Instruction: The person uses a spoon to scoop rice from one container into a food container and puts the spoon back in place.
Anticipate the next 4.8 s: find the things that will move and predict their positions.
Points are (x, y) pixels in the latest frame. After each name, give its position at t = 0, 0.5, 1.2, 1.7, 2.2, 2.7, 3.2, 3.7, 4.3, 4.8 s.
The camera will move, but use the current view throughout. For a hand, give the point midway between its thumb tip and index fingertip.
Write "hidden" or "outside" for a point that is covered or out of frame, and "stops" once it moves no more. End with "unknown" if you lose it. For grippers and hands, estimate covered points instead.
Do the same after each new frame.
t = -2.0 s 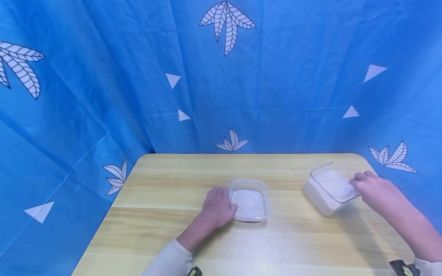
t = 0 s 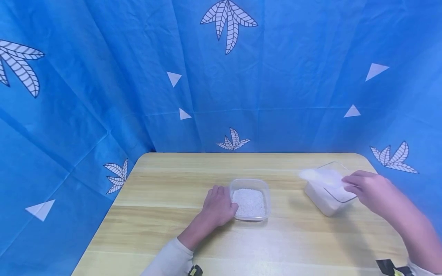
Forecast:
translucent plastic rice scoop: (323, 178) (310, 179) (293, 182) (286, 184) (283, 185) (281, 184) (278, 184) stops
right hand: (343, 185) (327, 183) (309, 186) (301, 187) (298, 186) (297, 185) (298, 182) (297, 181) (293, 180) (293, 179)

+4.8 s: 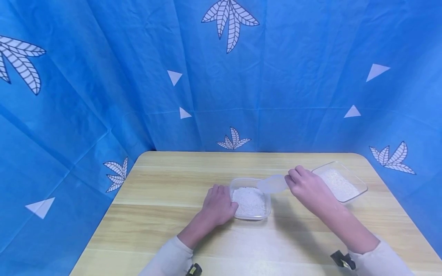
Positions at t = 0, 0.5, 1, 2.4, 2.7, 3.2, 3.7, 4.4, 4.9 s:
translucent plastic rice scoop: (275, 183) (280, 180) (289, 178) (329, 172) (339, 172) (351, 174) (356, 175) (350, 183) (345, 184)
right hand: (293, 178) (300, 177) (308, 177) (359, 176) (369, 177) (380, 179) (385, 177) (372, 183) (364, 185)

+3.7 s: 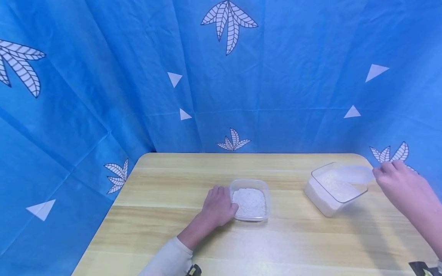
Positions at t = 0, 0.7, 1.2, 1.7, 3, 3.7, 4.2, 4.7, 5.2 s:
translucent plastic rice scoop: (356, 175) (349, 183) (345, 184) (345, 186) (345, 187) (346, 183) (339, 179) (325, 177) (312, 178)
right hand: (385, 176) (372, 183) (364, 185) (363, 186) (365, 192) (367, 190) (358, 184) (345, 182) (330, 183)

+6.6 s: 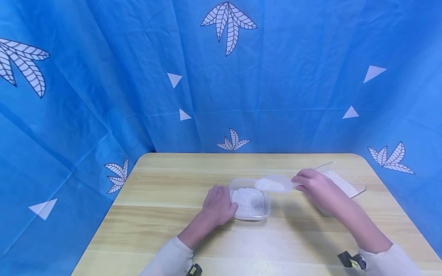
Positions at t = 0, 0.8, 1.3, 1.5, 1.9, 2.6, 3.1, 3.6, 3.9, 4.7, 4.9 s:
translucent plastic rice scoop: (277, 185) (265, 188) (260, 188) (258, 189) (256, 189) (255, 190) (254, 190) (256, 190) (261, 188) (285, 181) (291, 180)
right hand: (293, 185) (282, 186) (276, 185) (275, 183) (275, 182) (274, 182) (272, 179) (273, 179) (278, 179) (306, 179) (315, 178)

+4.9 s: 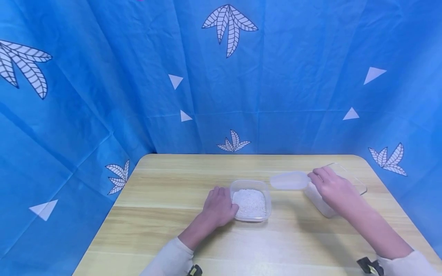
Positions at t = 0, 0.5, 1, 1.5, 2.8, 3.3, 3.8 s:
translucent plastic rice scoop: (291, 181) (312, 177) (338, 174) (348, 180) (339, 187) stops
left hand: (228, 203) (228, 203) (229, 203) (228, 204) (228, 203) (229, 203) (230, 192)
right hand: (315, 179) (333, 177) (360, 177) (374, 177) (354, 181) (353, 184) (343, 181)

